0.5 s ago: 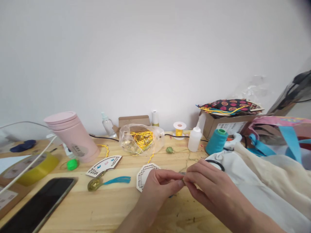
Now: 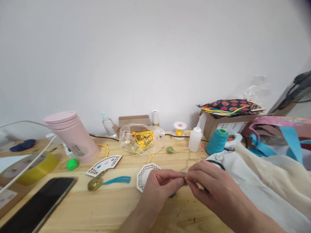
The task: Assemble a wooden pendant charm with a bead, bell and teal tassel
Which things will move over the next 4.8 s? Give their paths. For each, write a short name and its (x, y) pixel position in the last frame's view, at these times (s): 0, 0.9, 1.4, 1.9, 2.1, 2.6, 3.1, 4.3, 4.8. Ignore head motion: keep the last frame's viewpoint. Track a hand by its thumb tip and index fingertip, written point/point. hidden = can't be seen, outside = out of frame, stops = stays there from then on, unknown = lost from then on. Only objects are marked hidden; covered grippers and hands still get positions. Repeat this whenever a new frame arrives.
teal tassel with olive-green cord top: (175, 192) (183, 180) (183, 177) (182, 175) stops
left hand: (187, 179)/(190, 172) (186, 179)/(187, 176) (184, 179)/(188, 176) (183, 175)/(183, 171) (183, 175)/(183, 171) (185, 177)/(188, 175) (182, 176)/(184, 173) (181, 176)/(183, 172) (182, 177)/(186, 176)
right hand: (192, 176)/(188, 185) (189, 176)/(186, 184) (189, 176)/(183, 181) (189, 175)/(185, 178) (190, 175)/(186, 178) (190, 175)/(185, 181) (191, 175)/(187, 179) (186, 175)/(181, 172) (185, 174)/(180, 178)

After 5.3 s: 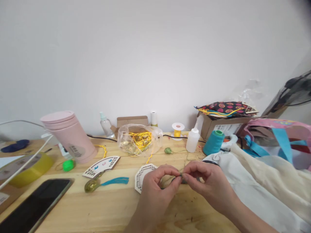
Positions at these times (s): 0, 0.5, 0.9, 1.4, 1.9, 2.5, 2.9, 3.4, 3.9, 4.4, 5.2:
left hand: (179, 177)/(181, 176) (179, 177)/(184, 180) (178, 178)/(182, 182) (179, 175)/(181, 179) (178, 177)/(181, 182) (180, 176)/(183, 177) (181, 175)/(182, 182) (180, 172)/(179, 178) (178, 170)/(176, 176) (181, 172)/(179, 178) (180, 175)/(182, 178)
right hand: (183, 174)/(182, 179) (187, 177)/(185, 182) (187, 177)/(184, 182) (185, 176)/(184, 180) (186, 175)/(184, 180) (185, 174)/(184, 179) (185, 176)/(183, 180) (185, 175)/(181, 178) (186, 171)/(182, 171) (189, 170)/(184, 174) (188, 174)/(184, 175)

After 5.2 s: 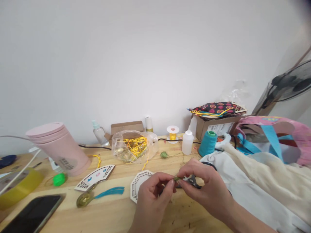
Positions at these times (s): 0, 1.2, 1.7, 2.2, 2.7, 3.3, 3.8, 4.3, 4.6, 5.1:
left hand: (174, 181)/(176, 184) (174, 180)/(176, 178) (176, 177)/(178, 184) (177, 177)/(176, 180) (175, 176)/(170, 191) (176, 176)/(171, 192) (175, 178)/(176, 189) (177, 182)/(177, 195) (176, 184)/(178, 194) (174, 181)/(175, 196)
right hand: (182, 179)/(178, 181) (184, 178)/(180, 177) (185, 178)/(180, 175) (182, 174)/(179, 175) (185, 174)/(181, 174) (182, 176)/(179, 181) (184, 176)/(181, 180) (184, 176)/(182, 182) (185, 177)/(184, 182) (188, 179)/(185, 183)

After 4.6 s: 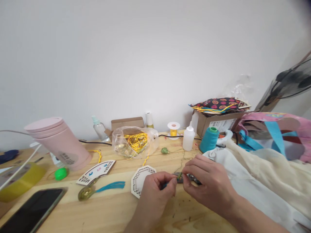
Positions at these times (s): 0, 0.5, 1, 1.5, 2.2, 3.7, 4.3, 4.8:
teal tassel with olive-green cord top: (175, 178) (173, 178) (175, 177) (176, 176) (174, 180) (173, 184) (172, 171) (175, 174)
left hand: (176, 179)/(178, 189) (174, 176)/(175, 190) (174, 175)/(181, 180) (173, 176)/(179, 176) (172, 178)/(178, 182) (173, 173)/(179, 175) (172, 169)/(170, 180) (176, 172)/(173, 181)
right hand: (186, 173)/(184, 177) (188, 174)/(186, 178) (181, 174)/(178, 172) (181, 171)/(179, 176) (180, 176)/(180, 181) (179, 173)/(181, 179) (185, 170)/(184, 174) (184, 173)/(183, 177)

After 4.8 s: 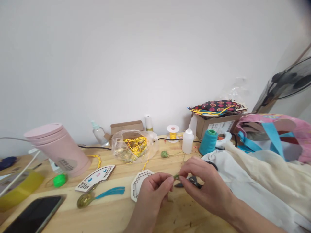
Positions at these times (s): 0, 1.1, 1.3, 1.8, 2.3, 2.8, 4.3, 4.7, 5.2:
teal tassel with olive-green cord top: (175, 178) (175, 180) (176, 181) (176, 180) (178, 182) (173, 180) (166, 184) (165, 184) (166, 173)
left hand: (176, 176)/(173, 186) (175, 176)/(173, 194) (179, 178)/(174, 197) (176, 177)/(176, 189) (178, 178)/(181, 193) (173, 175)/(169, 191) (175, 179)/(177, 185) (175, 180)/(178, 184) (166, 171)/(169, 176)
right hand: (184, 177)/(183, 182) (189, 177)/(187, 183) (188, 178)/(186, 184) (189, 178)/(188, 185) (189, 177)/(188, 183) (186, 177)/(185, 182) (176, 178)/(176, 182) (176, 178)/(177, 182) (205, 183)/(197, 178)

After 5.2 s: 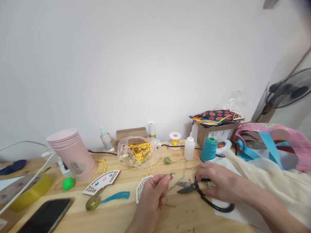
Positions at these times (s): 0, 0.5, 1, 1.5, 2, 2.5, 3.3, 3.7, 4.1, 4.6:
teal tassel with olive-green cord top: (171, 177) (167, 174) (175, 178) (182, 184) (180, 183) (163, 182) (159, 185) stops
black-handled scissors: (201, 191) (199, 190) (195, 179) (198, 183) (199, 180) (198, 184) (189, 190) stops
left hand: (171, 175)/(173, 180) (165, 172)/(168, 177) (173, 176)/(178, 182) (183, 184)/(184, 186) (181, 182)/(183, 189) (171, 175)/(172, 178) (168, 180)/(172, 179) (168, 179)/(173, 182) (169, 179)/(173, 182) (168, 179)/(171, 184)
right hand: (207, 188)/(199, 183) (214, 193)/(199, 182) (182, 183)/(179, 156) (185, 182)/(181, 160) (184, 176)/(184, 161) (184, 186)/(183, 170) (184, 194)/(179, 176) (183, 194)/(178, 178) (182, 194)/(180, 180) (182, 194)/(184, 186)

